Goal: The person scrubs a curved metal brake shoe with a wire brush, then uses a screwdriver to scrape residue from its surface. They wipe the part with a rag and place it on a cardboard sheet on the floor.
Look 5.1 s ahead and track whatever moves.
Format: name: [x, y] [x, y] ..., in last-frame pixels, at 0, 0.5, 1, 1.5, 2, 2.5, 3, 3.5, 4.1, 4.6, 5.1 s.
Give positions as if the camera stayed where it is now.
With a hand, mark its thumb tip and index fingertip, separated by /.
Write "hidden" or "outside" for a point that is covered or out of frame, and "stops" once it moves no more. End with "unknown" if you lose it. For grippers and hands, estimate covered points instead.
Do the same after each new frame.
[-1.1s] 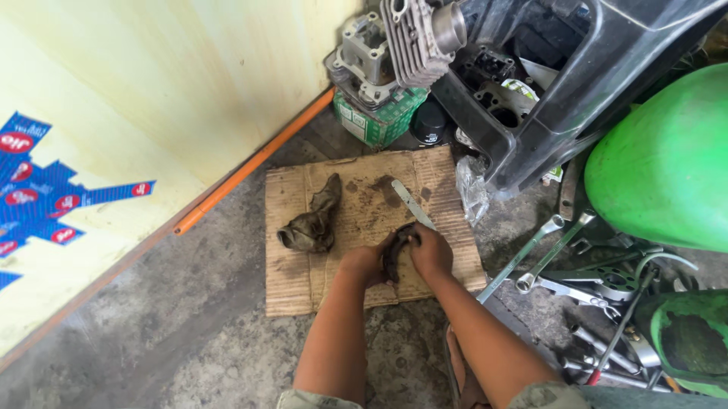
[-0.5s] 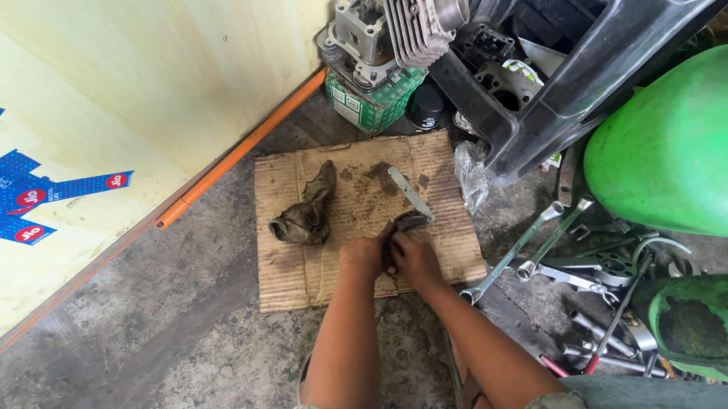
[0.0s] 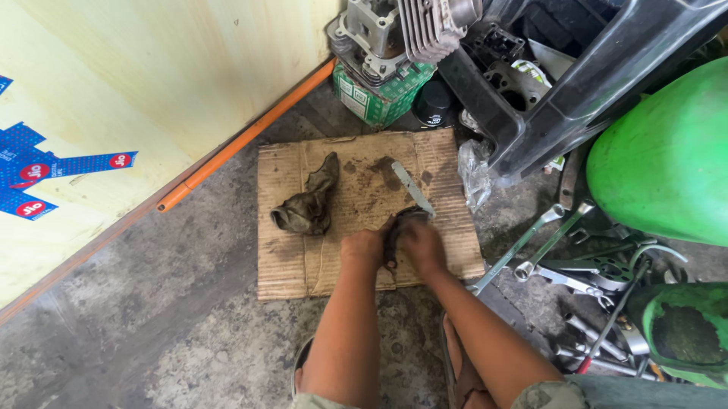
small dark sandpaper piece: [410, 233] [420, 227] [423, 227] [419, 226] [408, 233] hidden hidden hidden [423, 223] [416, 224] [403, 232]

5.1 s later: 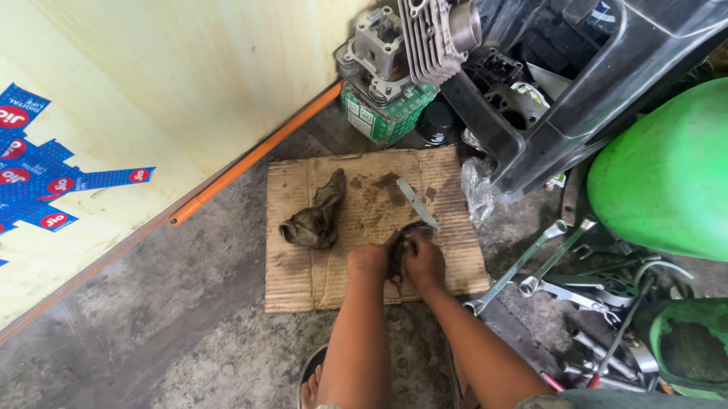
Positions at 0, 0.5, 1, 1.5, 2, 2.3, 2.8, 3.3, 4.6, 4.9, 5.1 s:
left hand: [396, 281]/[400, 228] [401, 279]/[403, 227] [397, 278]/[400, 229] [396, 273]/[400, 230] [393, 269]/[401, 227] [399, 275]/[404, 231] [401, 282]/[404, 229] [397, 280]/[398, 228] [389, 259]/[383, 235] stops
right hand: [410, 242]/[413, 238] [412, 246]/[414, 243] [410, 248]/[408, 242] [414, 245]/[413, 242] [407, 253]/[408, 249] [411, 258]/[409, 248] [413, 246]/[410, 238] [407, 249]/[406, 243] [399, 253]/[400, 247] [403, 251]/[401, 244] [397, 255]/[397, 248]

